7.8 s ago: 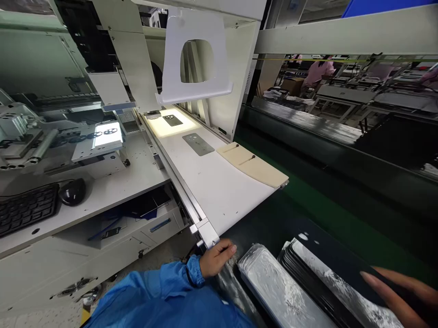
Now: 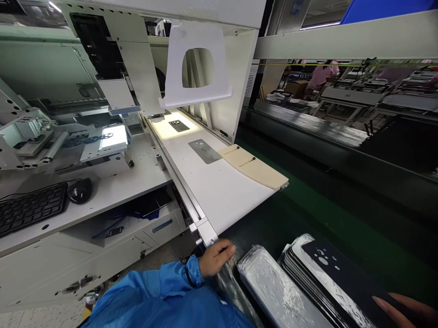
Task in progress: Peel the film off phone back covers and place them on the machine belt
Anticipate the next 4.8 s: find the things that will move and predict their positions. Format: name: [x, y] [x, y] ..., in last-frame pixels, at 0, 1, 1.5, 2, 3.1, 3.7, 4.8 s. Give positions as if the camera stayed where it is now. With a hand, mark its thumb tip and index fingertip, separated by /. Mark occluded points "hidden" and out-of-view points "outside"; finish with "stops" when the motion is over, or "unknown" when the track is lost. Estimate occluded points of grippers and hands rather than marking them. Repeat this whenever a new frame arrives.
grey phone back cover: hidden hidden hidden hidden [227, 178] [227, 175] [224, 170]

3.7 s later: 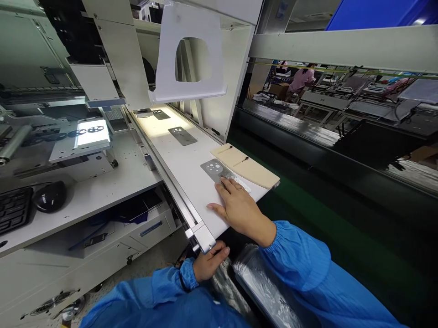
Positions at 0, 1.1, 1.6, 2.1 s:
grey phone back cover: [222, 175] [219, 170] [214, 167] [214, 167]
right hand: [207, 205]/[217, 183] [208, 208]/[218, 185] [242, 219]/[243, 197] [316, 288]/[311, 261]

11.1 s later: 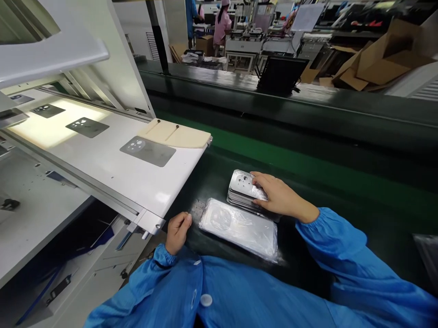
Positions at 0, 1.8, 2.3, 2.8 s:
bluish translucent film sheets: hidden [216, 254] [204, 232] [209, 230]
left hand: [190, 214]/[188, 228] [208, 286]/[219, 236] [207, 253]/[218, 255] [209, 252]/[220, 250]
right hand: [255, 199]/[253, 187] [244, 266]/[226, 253] [259, 197]/[253, 189] [268, 201]/[261, 191]

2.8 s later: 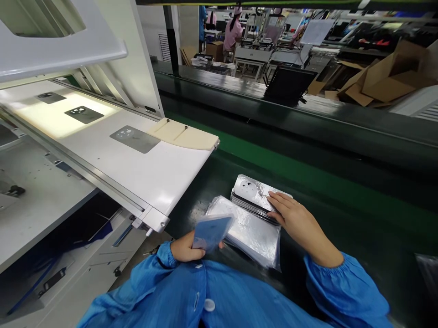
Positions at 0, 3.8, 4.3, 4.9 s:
grey phone back cover: [261, 193] [166, 157] [162, 151] [157, 148]
left hand: [210, 255]/[221, 254] [201, 259]/[217, 247] [201, 259]/[217, 248] [199, 264]/[217, 248]
right hand: [271, 208]/[264, 198] [186, 169]/[169, 162] [157, 189]/[164, 163] [157, 184]/[162, 159]

